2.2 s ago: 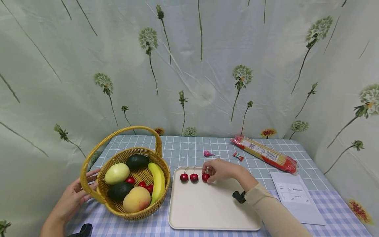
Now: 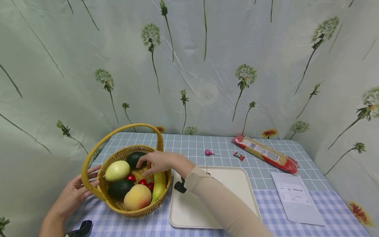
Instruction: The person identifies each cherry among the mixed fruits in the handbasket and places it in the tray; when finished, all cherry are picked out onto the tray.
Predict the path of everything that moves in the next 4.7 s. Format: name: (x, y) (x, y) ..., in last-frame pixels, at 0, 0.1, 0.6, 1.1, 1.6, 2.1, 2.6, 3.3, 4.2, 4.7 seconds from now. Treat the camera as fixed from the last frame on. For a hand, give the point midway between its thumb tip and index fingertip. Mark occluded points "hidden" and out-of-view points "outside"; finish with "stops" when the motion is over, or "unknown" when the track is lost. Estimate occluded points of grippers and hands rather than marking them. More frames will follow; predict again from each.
red cherry: (131, 178) (131, 178) (131, 178) (130, 178) (132, 179) (134, 180) (134, 181) hidden (154, 163) (171, 160)
right hand: (138, 174) (135, 175) (127, 179) (126, 181) (130, 183) (131, 184) (131, 184) (132, 178) (150, 168) (167, 165)

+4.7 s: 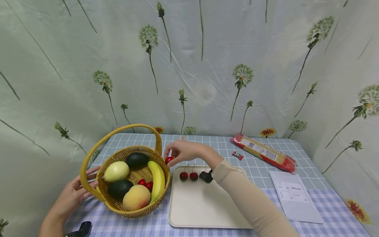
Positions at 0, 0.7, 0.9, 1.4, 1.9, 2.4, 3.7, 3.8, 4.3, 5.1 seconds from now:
red cherry: (169, 161) (195, 162) (204, 163) (217, 168) (218, 176) stops
right hand: (165, 165) (191, 166) (200, 166) (214, 171) (215, 178) (215, 179) (215, 178) (215, 178) (213, 178) (216, 173)

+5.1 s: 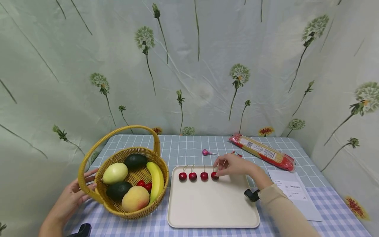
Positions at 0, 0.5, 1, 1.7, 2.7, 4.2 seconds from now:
right hand: (214, 173) (191, 164) (153, 176) (131, 184) stops

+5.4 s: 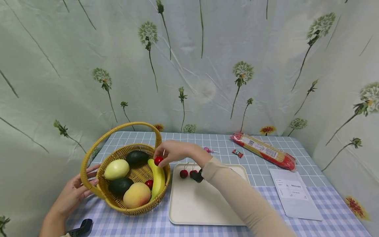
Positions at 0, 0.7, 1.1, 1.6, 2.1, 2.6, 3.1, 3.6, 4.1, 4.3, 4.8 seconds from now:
red cherry: (158, 161) (186, 155) (203, 154) (223, 155) (231, 163) (228, 170) (227, 172) stops
right hand: (154, 165) (182, 158) (199, 158) (220, 158) (228, 166) (224, 173) (224, 176) (224, 176) (223, 170) (219, 164) (192, 164)

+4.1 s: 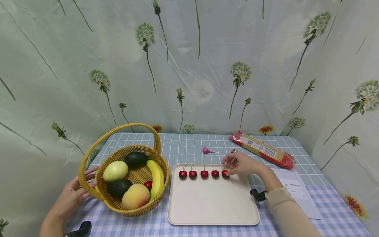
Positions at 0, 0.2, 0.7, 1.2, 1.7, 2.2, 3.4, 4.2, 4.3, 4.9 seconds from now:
right hand: (222, 170) (218, 164) (191, 165) (168, 170) (146, 175) (138, 180) (144, 189) (150, 186) stops

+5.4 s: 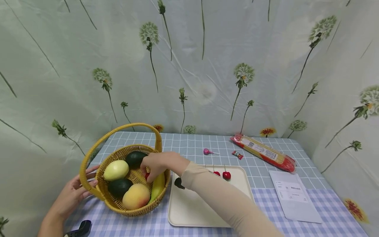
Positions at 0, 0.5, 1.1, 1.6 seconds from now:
red cherry: (147, 176) (165, 169) (211, 163) (238, 175)
right hand: (145, 181) (162, 173) (208, 167) (233, 178)

